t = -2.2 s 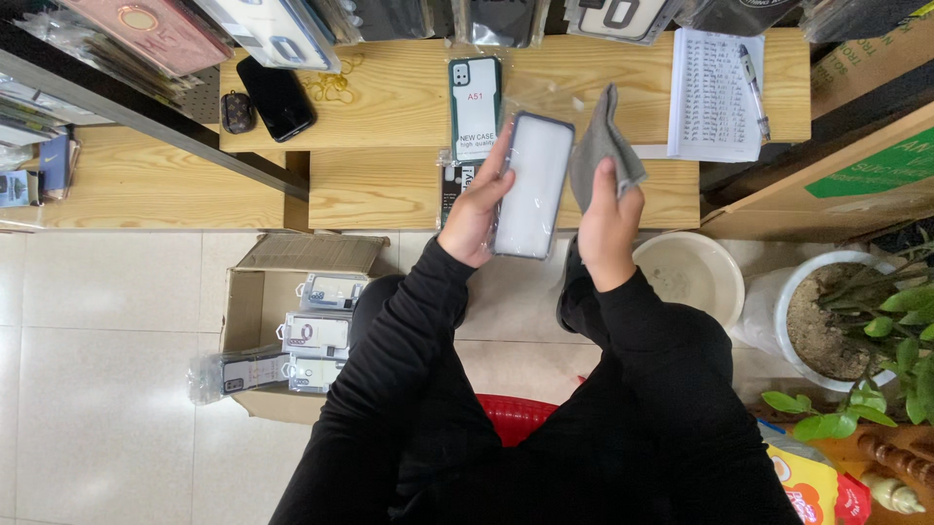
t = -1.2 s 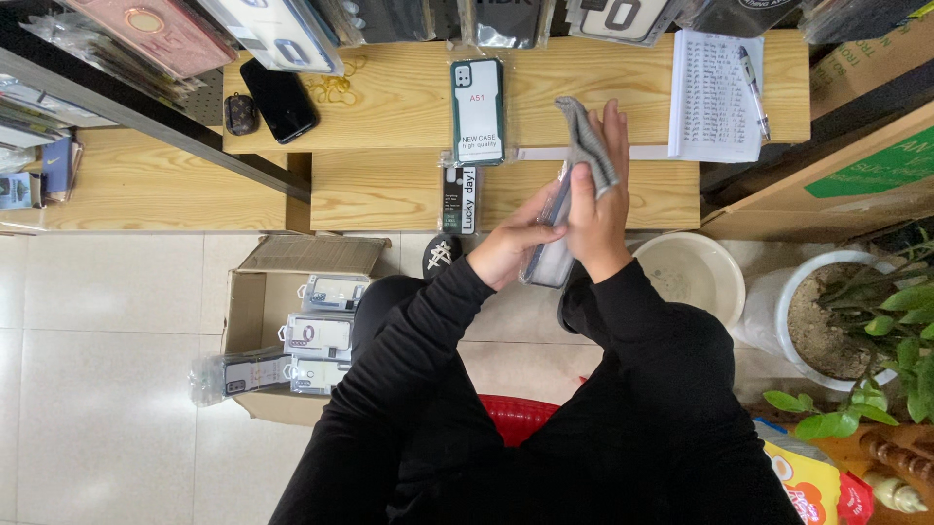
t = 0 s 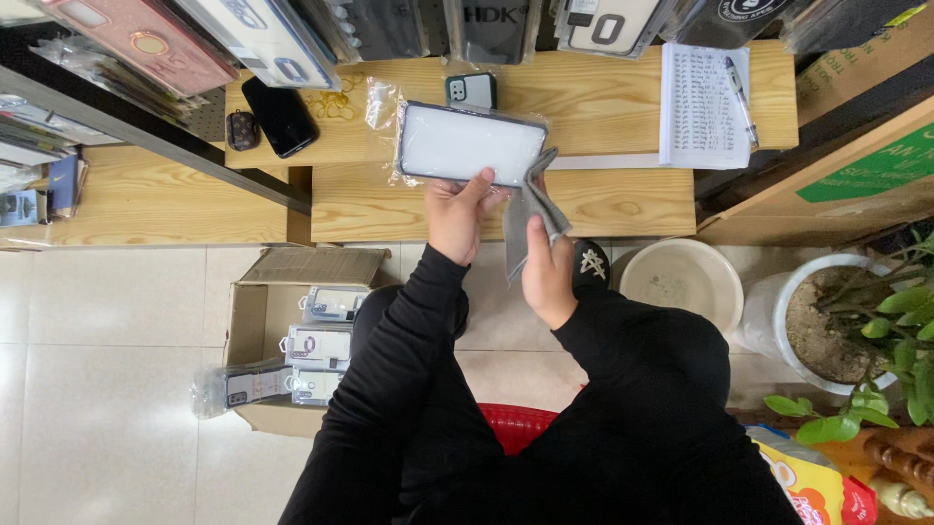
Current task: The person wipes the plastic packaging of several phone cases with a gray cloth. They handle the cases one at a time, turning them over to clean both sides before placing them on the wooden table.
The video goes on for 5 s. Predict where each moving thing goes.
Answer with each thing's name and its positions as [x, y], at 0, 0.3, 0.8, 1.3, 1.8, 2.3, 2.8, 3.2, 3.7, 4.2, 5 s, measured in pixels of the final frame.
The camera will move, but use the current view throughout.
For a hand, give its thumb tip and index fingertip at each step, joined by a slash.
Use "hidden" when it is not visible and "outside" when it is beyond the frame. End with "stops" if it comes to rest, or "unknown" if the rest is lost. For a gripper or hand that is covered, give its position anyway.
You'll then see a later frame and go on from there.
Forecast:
gray cleaning cloth: [531, 209] [579, 179] [525, 216] [569, 175] [594, 193] [492, 220] [551, 164] [605, 154] [499, 231] [570, 182] [562, 194]
navy-edged clear A51 phone case in plastic sleeve: [471, 146] [502, 156] [448, 140] [500, 157] [549, 211] [487, 155] [534, 208] [536, 194] [494, 159] [550, 220] [498, 189]
left hand: [492, 177]/[487, 166] [521, 192]/[518, 178] [475, 166]/[471, 157] [524, 196]/[523, 181] [541, 251]/[538, 254] [476, 165]/[474, 135] [533, 191]/[545, 158] [528, 227]/[537, 156] [480, 162]/[481, 132] [558, 212]/[552, 164] [473, 161]/[517, 165]
right hand: [559, 189]/[535, 194] [584, 190]/[566, 183] [546, 219]/[531, 223] [559, 196]/[567, 157] [601, 169]/[606, 181] [469, 269]/[462, 224] [539, 203]/[552, 146] [628, 168]/[606, 166] [499, 262]/[502, 210] [581, 199]/[569, 159] [565, 219]/[559, 177]

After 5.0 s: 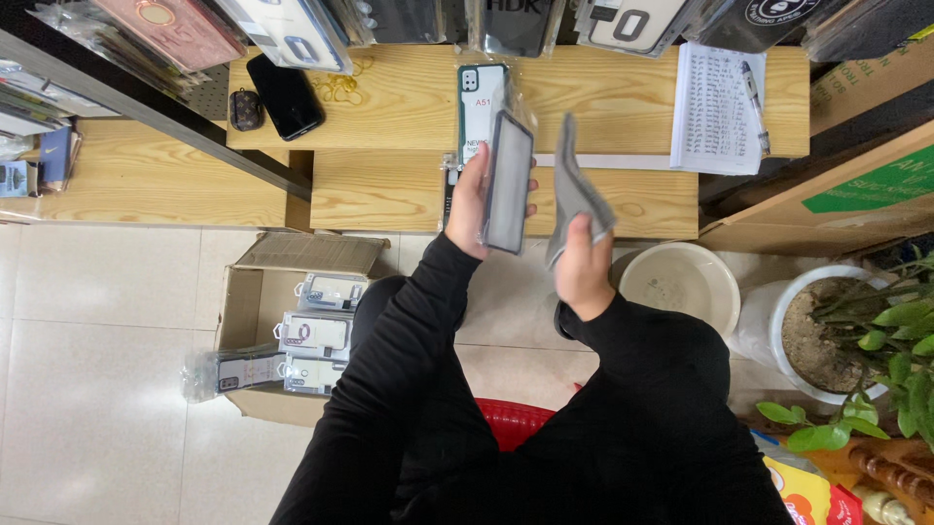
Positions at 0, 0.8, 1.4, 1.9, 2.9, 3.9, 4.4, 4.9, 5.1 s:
gray cleaning cloth: [575, 190] [565, 174] [540, 190] [526, 210] [554, 167] [543, 181] [547, 183] [579, 168] [591, 162]
navy-edged clear A51 phone case in plastic sleeve: [508, 182] [539, 233] [524, 234] [531, 233] [534, 243] [523, 258] [523, 260] [528, 242] [520, 230]
left hand: [484, 152]/[528, 159] [540, 190]/[563, 167] [538, 215]/[554, 199] [538, 220]/[558, 201] [545, 225]/[558, 172] [528, 232]/[550, 197] [531, 237]/[544, 197] [523, 235]/[545, 156] [511, 221]/[529, 146]
right hand: [577, 215]/[572, 173] [571, 215]/[569, 156] [537, 222]/[523, 184] [520, 245]/[494, 213] [542, 205]/[544, 160] [515, 238]/[510, 185] [530, 229]/[520, 183] [589, 184]/[571, 196] [597, 192]/[578, 202]

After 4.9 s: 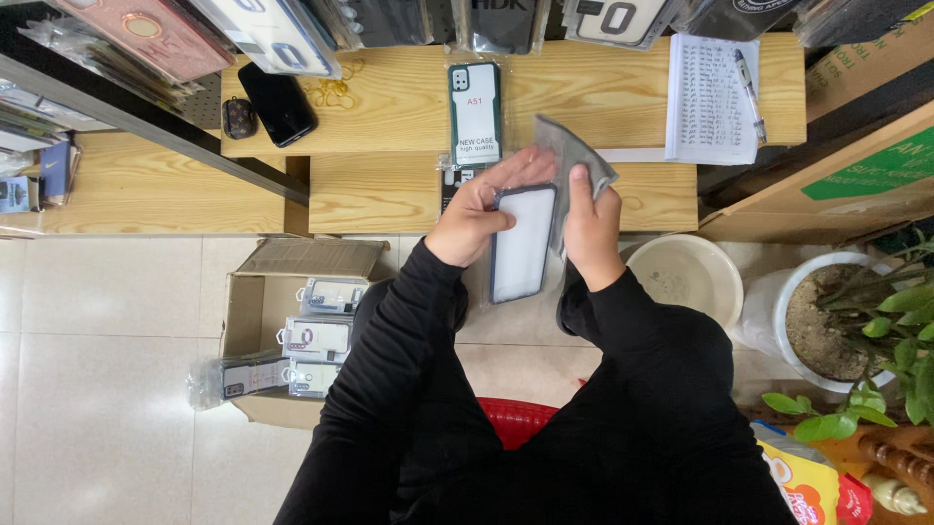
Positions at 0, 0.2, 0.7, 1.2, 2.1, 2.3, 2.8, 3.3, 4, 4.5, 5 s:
gray cleaning cloth: [572, 166] [584, 159] [535, 182] [573, 180] [590, 170] [552, 177] [549, 184] [575, 204] [586, 186] [498, 219] [566, 169]
navy-edged clear A51 phone case in plastic sleeve: [522, 242] [514, 230] [510, 243] [510, 223] [525, 258] [522, 265] [515, 259] [515, 235] [517, 196] [494, 163] [532, 231]
left hand: [518, 236]/[536, 156] [506, 221]/[520, 146] [506, 219]/[513, 151] [499, 217]/[515, 143] [523, 235]/[535, 156] [533, 225]/[547, 173] [520, 233]/[531, 168] [508, 208]/[507, 140] [526, 187]/[523, 155] [461, 138]/[507, 131] [538, 204]/[557, 177]
right hand: [583, 182]/[566, 194] [591, 190]/[572, 200] [541, 215]/[526, 180] [588, 203]/[571, 199] [613, 169]/[599, 165] [539, 234]/[531, 178] [560, 209]/[539, 180] [590, 169]/[585, 184] [633, 168]/[594, 156] [461, 271]/[455, 227] [540, 216]/[541, 161]

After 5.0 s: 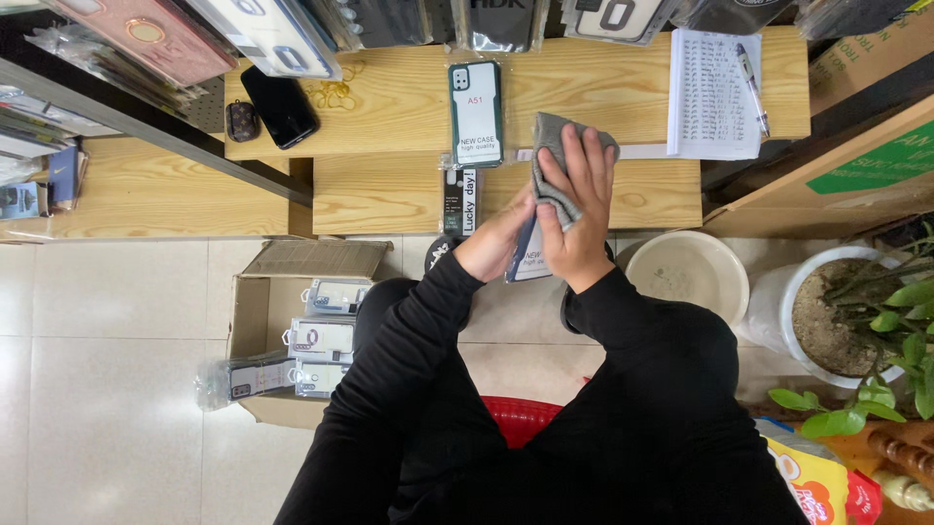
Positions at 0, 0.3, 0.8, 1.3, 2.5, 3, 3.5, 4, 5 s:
gray cleaning cloth: [568, 163] [545, 185] [561, 181] [528, 189] [591, 174] [530, 188] [563, 176] [594, 170] [538, 231]
navy-edged clear A51 phone case in plastic sleeve: [534, 226] [529, 243] [523, 222] [520, 240] [514, 214] [519, 230] [531, 235] [487, 194] [509, 154]
left hand: [540, 199]/[559, 172] [545, 227]/[560, 205] [539, 222]/[550, 205] [531, 214]/[544, 161] [506, 183]/[479, 139] [501, 173]/[535, 149] [538, 230]/[557, 188] [462, 163]/[462, 123] [479, 150]/[483, 143]
right hand: [542, 211]/[542, 156] [544, 224]/[532, 172] [568, 193]/[553, 157] [523, 244]/[505, 190] [630, 150]/[608, 144] [530, 226]/[515, 179] [567, 174]/[553, 152] [633, 152]/[617, 159] [542, 181]/[546, 203]

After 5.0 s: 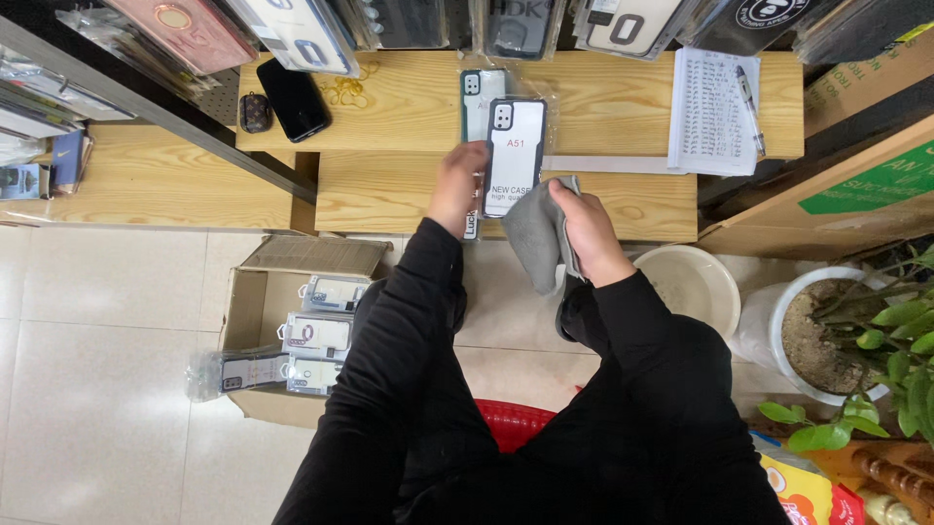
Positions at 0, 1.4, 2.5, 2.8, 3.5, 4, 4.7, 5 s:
gray cleaning cloth: [539, 233] [612, 186] [632, 314] [564, 359] [566, 429] [586, 393] [504, 396] [492, 430]
navy-edged clear A51 phone case in plastic sleeve: [514, 157] [498, 96] stops
black 'Lucky day!' phone case in plastic sleeve: [470, 209] [470, 209] [536, 382] [514, 423] outside outside outside outside
left hand: [484, 153]/[488, 147] [514, 246]/[512, 230] [538, 379]/[521, 329] [518, 389]/[502, 339] [509, 428]/[501, 387] [508, 421]/[510, 371] [464, 421]/[498, 392] [450, 355]/[453, 289]
right hand: [545, 184]/[547, 207] [647, 138]/[646, 158] [660, 296]/[643, 297] [590, 336]/[602, 342] [554, 398]/[548, 378] [552, 383]/[567, 361] [462, 459]/[450, 404] [449, 485]/[431, 445]

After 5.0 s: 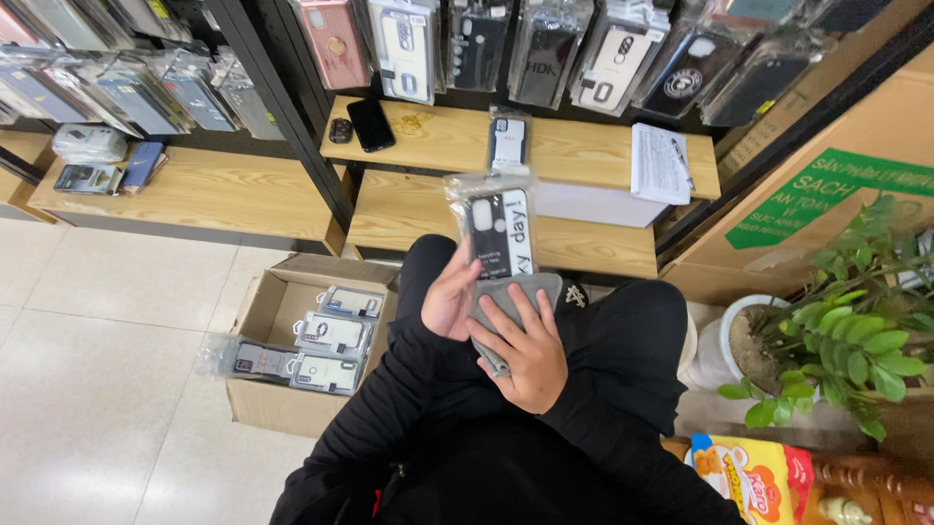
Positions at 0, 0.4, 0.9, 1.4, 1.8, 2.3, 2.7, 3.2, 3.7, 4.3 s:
gray cleaning cloth: [514, 315] [562, 323] [530, 249] [513, 307] [579, 256] [553, 153] [537, 171] [537, 187] [574, 158] [545, 195]
black 'Lucky day!' phone case in plastic sleeve: [502, 248] [475, 246] [522, 276] [505, 226] [514, 216] [546, 167] [532, 152] [490, 130] [557, 143] [513, 140]
left hand: [482, 263]/[484, 220] [455, 256]/[458, 220] [486, 280]/[517, 261] [492, 239]/[494, 203] [517, 237]/[514, 189] [526, 170]/[543, 160] [523, 152]/[523, 135] [464, 117]/[472, 110] [557, 159]/[562, 134] [503, 136]/[503, 118]
right hand: [476, 364]/[464, 328] [590, 299]/[580, 314] [488, 303]/[488, 250] [497, 343]/[486, 310] [594, 259]/[582, 263] [528, 189]/[528, 152] [515, 207]/[509, 178] [546, 195]/[529, 181] [586, 154]/[580, 160] [550, 180]/[541, 194]

